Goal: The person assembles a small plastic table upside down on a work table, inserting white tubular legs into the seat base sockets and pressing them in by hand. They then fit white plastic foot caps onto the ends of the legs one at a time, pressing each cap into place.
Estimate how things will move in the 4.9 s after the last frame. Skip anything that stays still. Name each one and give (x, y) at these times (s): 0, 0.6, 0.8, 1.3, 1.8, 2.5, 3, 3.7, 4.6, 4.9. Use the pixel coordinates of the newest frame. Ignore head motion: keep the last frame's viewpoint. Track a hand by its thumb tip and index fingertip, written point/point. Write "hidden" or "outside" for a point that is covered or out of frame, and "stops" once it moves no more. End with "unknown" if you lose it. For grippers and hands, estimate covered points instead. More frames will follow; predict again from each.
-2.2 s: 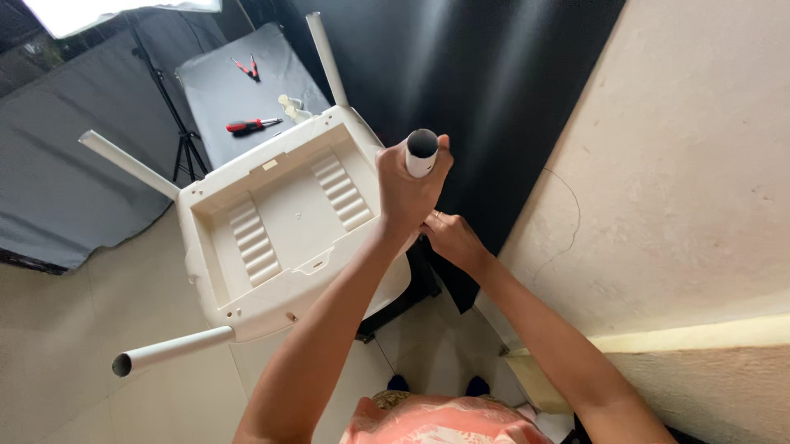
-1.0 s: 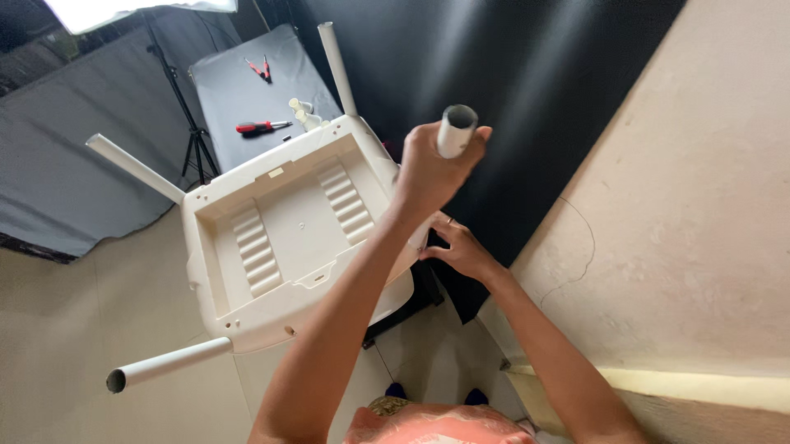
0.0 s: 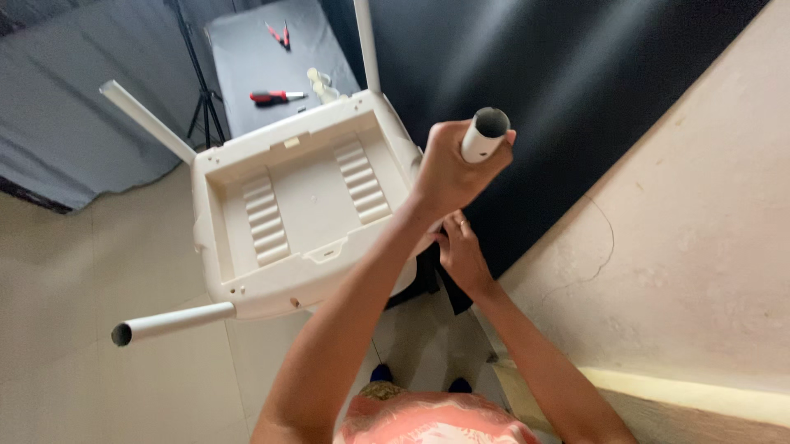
white tubular leg: (472, 158) (490, 181) (492, 181) (502, 187) (482, 186) (489, 189) (492, 176) (504, 152) (459, 154) (477, 143)
left hand: (518, 144)/(507, 155) (547, 176)/(531, 170) (552, 176)/(541, 169) (561, 188)/(539, 192) (533, 178)/(513, 184) (541, 193)/(521, 194) (544, 172)/(528, 173) (547, 139)/(534, 143) (485, 118)/(468, 147) (519, 120)/(483, 118)
right hand: (436, 230)/(439, 215) (429, 241)/(437, 219) (427, 242)/(434, 221) (425, 243)/(437, 236) (427, 235)/(436, 227) (431, 233)/(437, 215) (429, 239)/(435, 222) (438, 223)/(439, 200) (433, 224)/(434, 200) (436, 221)/(445, 191)

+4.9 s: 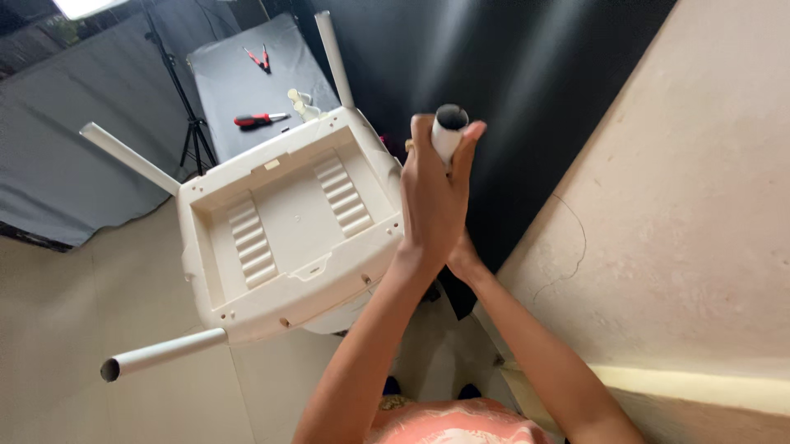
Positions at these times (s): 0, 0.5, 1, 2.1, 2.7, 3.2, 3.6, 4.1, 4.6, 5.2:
white tubular leg: (442, 154) (445, 154) (461, 173) (431, 154) (411, 155) (416, 145) (410, 142) (409, 165) (413, 162) (427, 154)
left hand: (479, 129)/(445, 130) (490, 138)/(456, 133) (516, 158)/(482, 171) (406, 230)/(406, 210) (403, 232)/(403, 223) (411, 235)/(403, 224) (412, 238)/(400, 223) (409, 230)/(398, 224) (415, 228)/(403, 222) (404, 229)/(403, 220)
right hand: (423, 231)/(430, 201) (407, 250)/(426, 241) (405, 247)/(422, 240) (421, 224)/(425, 211) (412, 229)/(419, 226) (413, 224)/(416, 235) (415, 233)/(414, 218) (415, 228)/(418, 212) (414, 228)/(422, 209) (419, 225)/(424, 221)

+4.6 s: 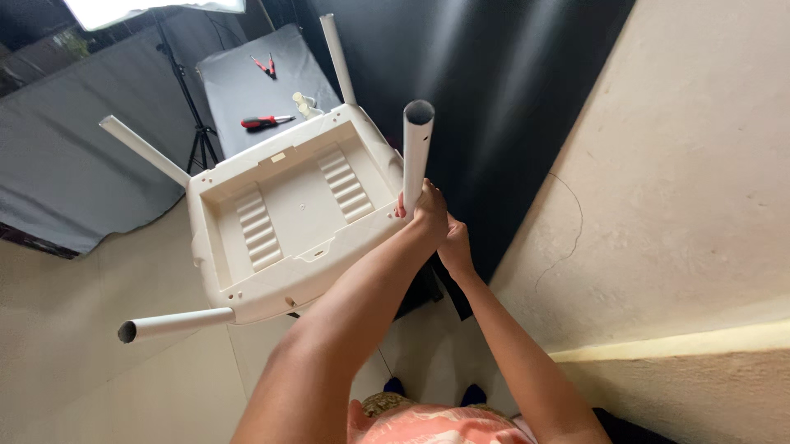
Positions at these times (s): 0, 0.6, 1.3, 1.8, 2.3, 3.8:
white tubular leg: (416, 158) (430, 149) (425, 147) (416, 162) (422, 160) (431, 204)
left hand: (420, 222)/(407, 216) (409, 222)/(408, 213) (407, 211)/(404, 204) (404, 218)/(404, 210) (409, 223)/(409, 214) (455, 171)/(450, 194)
right hand: (419, 221)/(426, 203) (423, 219)/(428, 215) (403, 233)/(409, 206) (420, 224)/(413, 205) (411, 234)/(411, 222) (404, 242)/(422, 208)

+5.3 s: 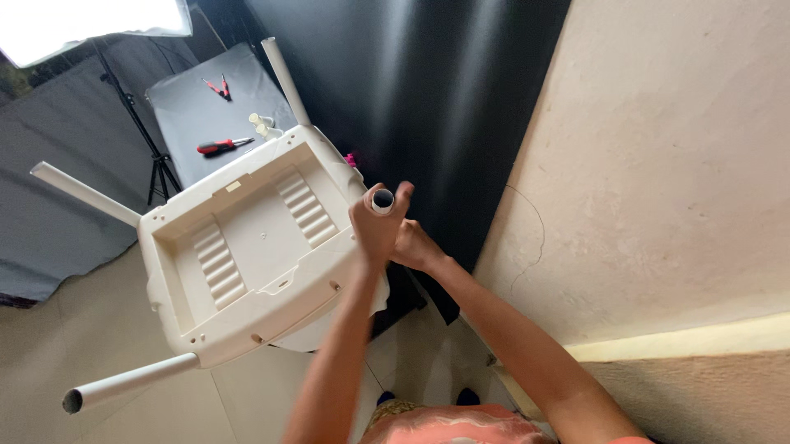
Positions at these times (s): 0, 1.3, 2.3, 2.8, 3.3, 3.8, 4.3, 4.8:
white tubular leg: (383, 205) (400, 295) stops
left hand: (404, 183)/(393, 207) (215, 349)/(216, 341) (147, 299)/(145, 281) (151, 239)/(158, 225) (141, 202)/(153, 192) (165, 186)/(177, 179) (205, 143)/(216, 138) (247, 142)/(257, 140)
right hand: (373, 247)/(378, 231) (409, 242)/(418, 210) (195, 274)/(190, 265) (200, 235)/(200, 229) (198, 213)/(200, 208) (210, 205)/(213, 201) (251, 173)/(255, 169) (287, 186)/(291, 182)

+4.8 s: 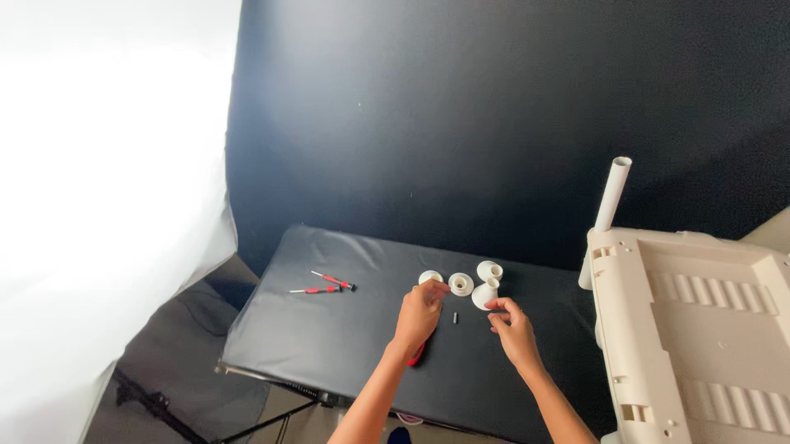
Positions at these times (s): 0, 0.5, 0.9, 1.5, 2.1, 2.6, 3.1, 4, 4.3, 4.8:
white plastic foot cap: (430, 279) (436, 290) (441, 300) (495, 303) (499, 309) (567, 207) (615, 184) (631, 189) (622, 200) (622, 199)
left hand: (436, 299)/(445, 289) (425, 297)/(434, 282) (442, 318)/(447, 291) (491, 315)/(488, 297) (494, 337)/(528, 295) (570, 218)/(576, 183) (623, 170)/(617, 164) (636, 209)/(642, 182) (625, 205)/(627, 183) (653, 203)/(608, 192)
right hand: (490, 314)/(485, 309) (492, 319)/(491, 311) (492, 348)/(491, 341) (498, 309)/(495, 306) (494, 326)/(525, 283) (604, 244)/(643, 220) (609, 219)/(622, 207) (597, 209)/(598, 220) stops

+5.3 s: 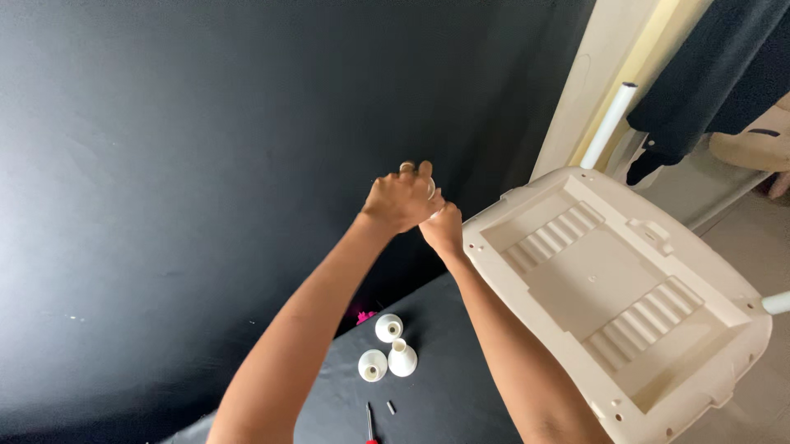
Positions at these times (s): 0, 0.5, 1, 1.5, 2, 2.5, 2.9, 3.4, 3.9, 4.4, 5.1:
white plastic foot cap: (402, 358) (402, 358) (402, 358) (402, 358) (402, 358) (402, 358) (402, 358) (402, 358) (435, 370) (446, 374) outside
left hand: (438, 198)/(415, 188) (433, 198)/(416, 187) (430, 195)/(411, 190) (448, 186)/(407, 172) (437, 192)/(426, 181) (451, 168)/(414, 169) (435, 167)/(406, 160) (406, 332)/(401, 309) (428, 353)/(432, 334) (431, 391)/(432, 347) (494, 411)/(436, 361)
right hand: (413, 201)/(422, 207) (408, 204)/(419, 207) (409, 205)/(419, 209) (409, 201)/(430, 191) (414, 200)/(423, 199) (410, 202)/(420, 204) (412, 201)/(422, 202) (417, 213)/(443, 182) (452, 313)/(460, 286) (429, 360)/(445, 342) outside/(504, 418)

